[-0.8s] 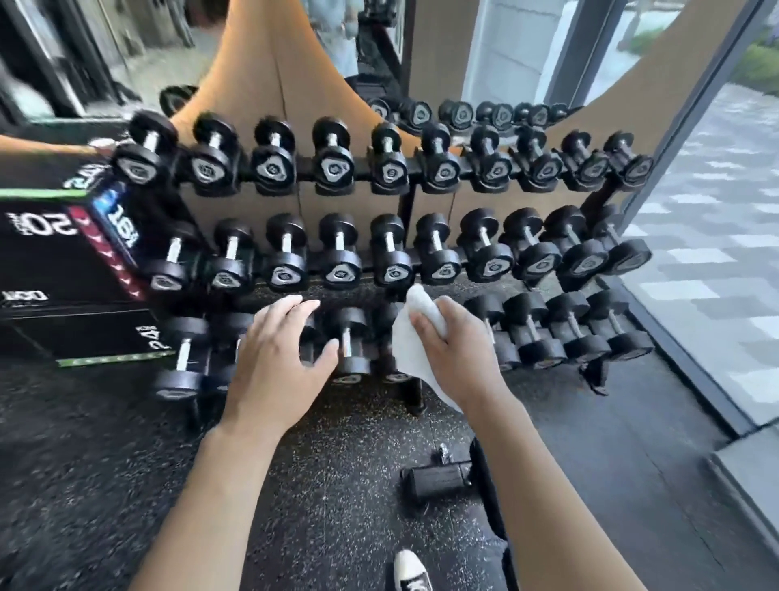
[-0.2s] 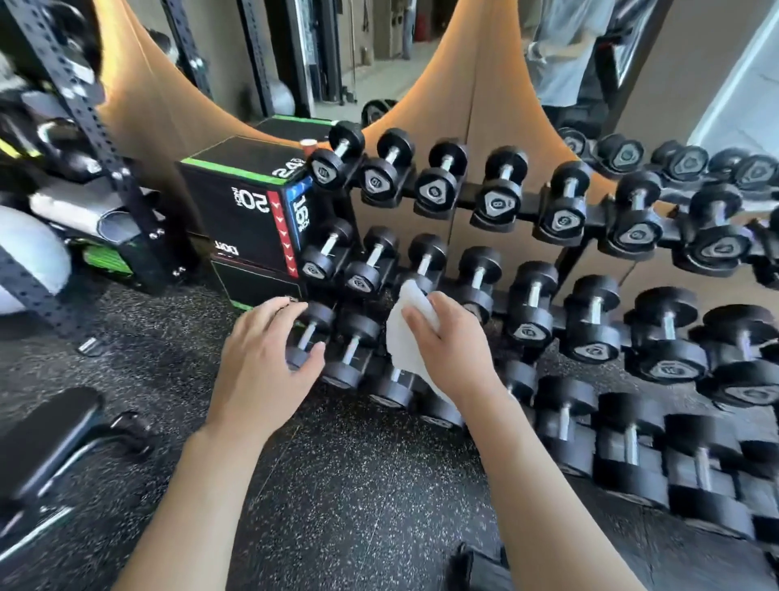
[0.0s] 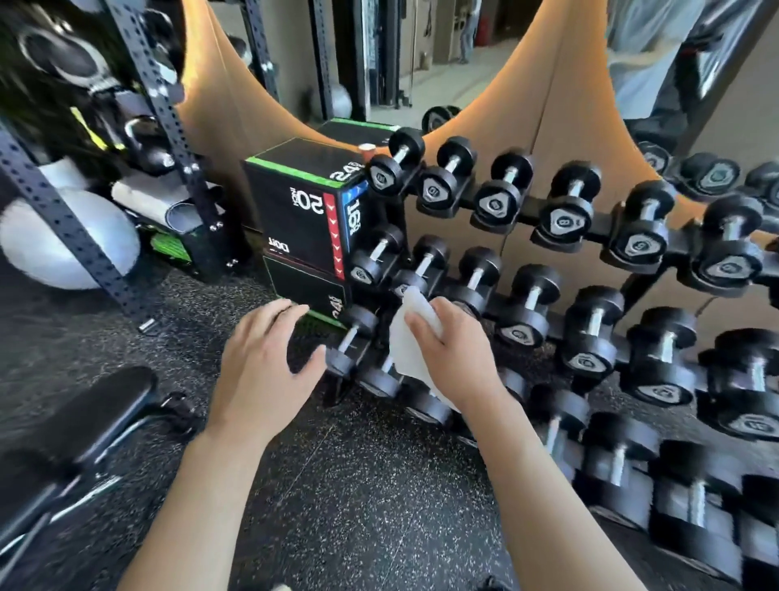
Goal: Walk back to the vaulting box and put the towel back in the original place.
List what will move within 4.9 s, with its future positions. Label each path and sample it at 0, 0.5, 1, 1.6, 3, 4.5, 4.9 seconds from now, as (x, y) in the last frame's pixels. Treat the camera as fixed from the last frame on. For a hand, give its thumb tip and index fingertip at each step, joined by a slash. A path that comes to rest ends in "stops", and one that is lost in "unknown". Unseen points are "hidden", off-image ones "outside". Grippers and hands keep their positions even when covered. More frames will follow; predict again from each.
white towel: (413, 342) (213, 276) (128, 243) (154, 191) (192, 130) (291, 152) (293, 157)
left hand: (319, 344)/(304, 308) (135, 283)/(124, 254) (46, 246)/(41, 224) (96, 191)/(92, 178) (167, 125)/(171, 123) (273, 145)/(280, 145) (282, 152)/(288, 152)
right hand: (414, 313)/(437, 336) (212, 252)/(231, 268) (124, 220)/(144, 235) (151, 174)/(163, 183) (192, 118)/(199, 127) (293, 147)/(296, 153) (296, 153)/(302, 156)

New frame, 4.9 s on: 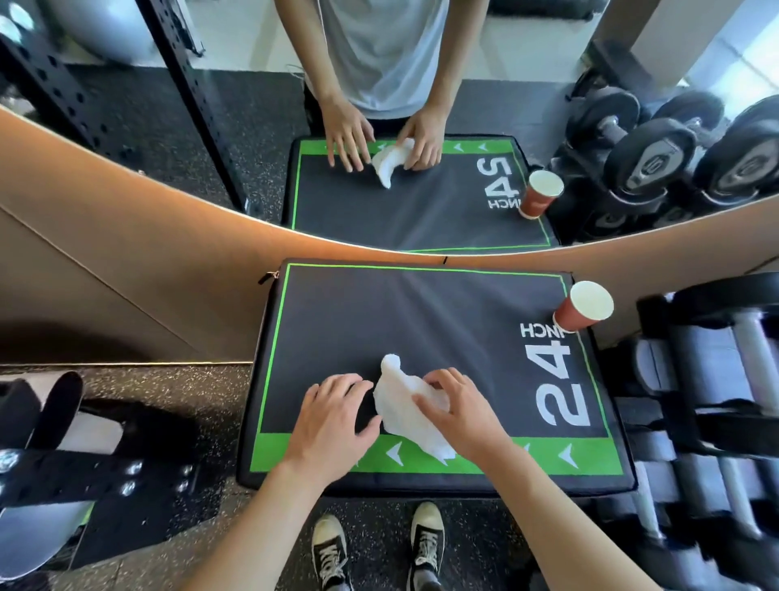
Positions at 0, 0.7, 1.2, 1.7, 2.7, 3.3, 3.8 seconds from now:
white towel: (408, 407) (453, 395) (456, 397) (437, 396) (437, 399) (366, 361) (326, 309)
left hand: (377, 415)/(369, 384) (417, 390)/(405, 378) (433, 390)/(415, 387) (410, 397)/(393, 388) (419, 423)/(412, 381) (346, 381)/(343, 342) (305, 326)/(305, 291)
right hand: (418, 395)/(422, 386) (479, 374)/(488, 362) (474, 389)/(478, 380) (468, 387)/(478, 354) (459, 412)/(460, 368) (388, 380)/(387, 342) (343, 326)/(347, 295)

